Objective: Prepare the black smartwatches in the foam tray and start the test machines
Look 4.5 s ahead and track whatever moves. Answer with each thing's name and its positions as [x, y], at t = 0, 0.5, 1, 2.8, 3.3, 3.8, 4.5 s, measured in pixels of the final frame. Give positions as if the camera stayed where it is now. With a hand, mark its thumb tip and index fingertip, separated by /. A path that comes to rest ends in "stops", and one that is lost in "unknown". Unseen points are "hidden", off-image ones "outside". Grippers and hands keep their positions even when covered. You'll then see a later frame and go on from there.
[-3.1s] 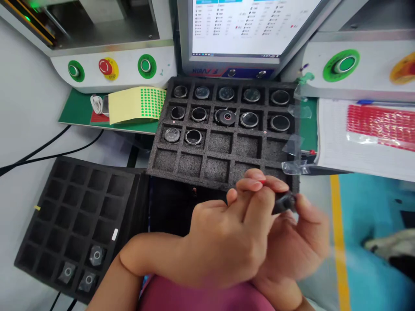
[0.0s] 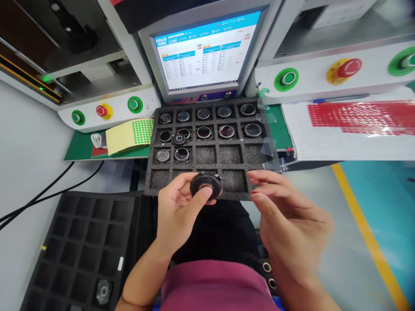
black smartwatch: [206, 186] [239, 195] [234, 200] [226, 200] [233, 217] [244, 211] [239, 212]
small red sticker: hidden hidden hidden hidden [234, 210] [250, 211] [245, 212]
left hand: [219, 189]/[213, 185] [237, 219]/[246, 178] [239, 222]/[242, 177] [231, 219]/[233, 178] [231, 202]/[262, 225] [242, 221]/[250, 215] [231, 222]/[237, 216]
right hand: [247, 193]/[250, 197] [243, 209]/[247, 217] [241, 216]/[248, 227] [230, 212]/[243, 215] [240, 214]/[230, 205] [252, 209]/[238, 203] [256, 224]/[231, 206]

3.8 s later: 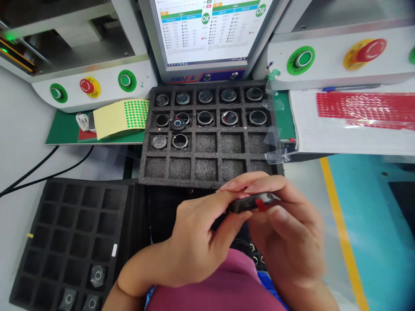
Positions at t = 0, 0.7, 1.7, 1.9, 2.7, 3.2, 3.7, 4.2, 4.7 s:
black smartwatch: [253, 204] [249, 204] [258, 190] [265, 188] [277, 192] [254, 208] [248, 205] [228, 155] [235, 169]
small red sticker: [261, 205] [256, 205] hidden hidden hidden hidden hidden [234, 137] [244, 141]
left hand: [248, 214]/[257, 207] [237, 216]/[244, 209] [249, 204]/[241, 186] [252, 202]/[246, 186] [267, 204]/[259, 204] [254, 217]/[264, 205] [253, 211]/[254, 196] [225, 146]/[233, 140] [238, 145]/[237, 139]
right hand: [266, 203]/[250, 196] [274, 222]/[243, 200] [272, 201]/[252, 191] [273, 193]/[253, 187] [274, 189]/[262, 187] [297, 219]/[277, 220] [306, 208]/[284, 219] [237, 134]/[228, 128] [261, 143]/[244, 124]

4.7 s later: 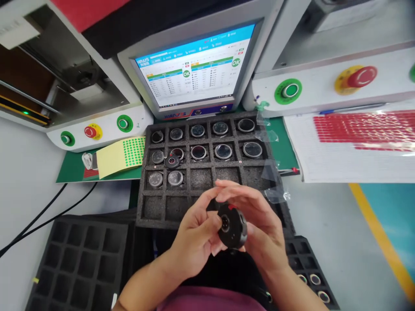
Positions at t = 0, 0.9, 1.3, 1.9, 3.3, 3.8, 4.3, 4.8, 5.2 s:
black smartwatch: [172, 162] [173, 162] [169, 152] [183, 160] [187, 131] [187, 131] [187, 131] [189, 132] [186, 131]
black smartwatch: [230, 225] [230, 135] [220, 126] stops
black smartwatch: hidden hidden hidden hidden hidden hidden [168, 168] [186, 170] [186, 170]
black smartwatch: hidden hidden hidden hidden hidden hidden [246, 148] [219, 165] [219, 165]
left hand: [224, 216]/[229, 192] [174, 169]/[173, 155] [165, 146]/[170, 150] [180, 151]/[183, 156] unknown
right hand: [247, 218]/[229, 192] [222, 131]/[233, 129] [212, 123]/[214, 119] [193, 148]/[189, 141] unknown

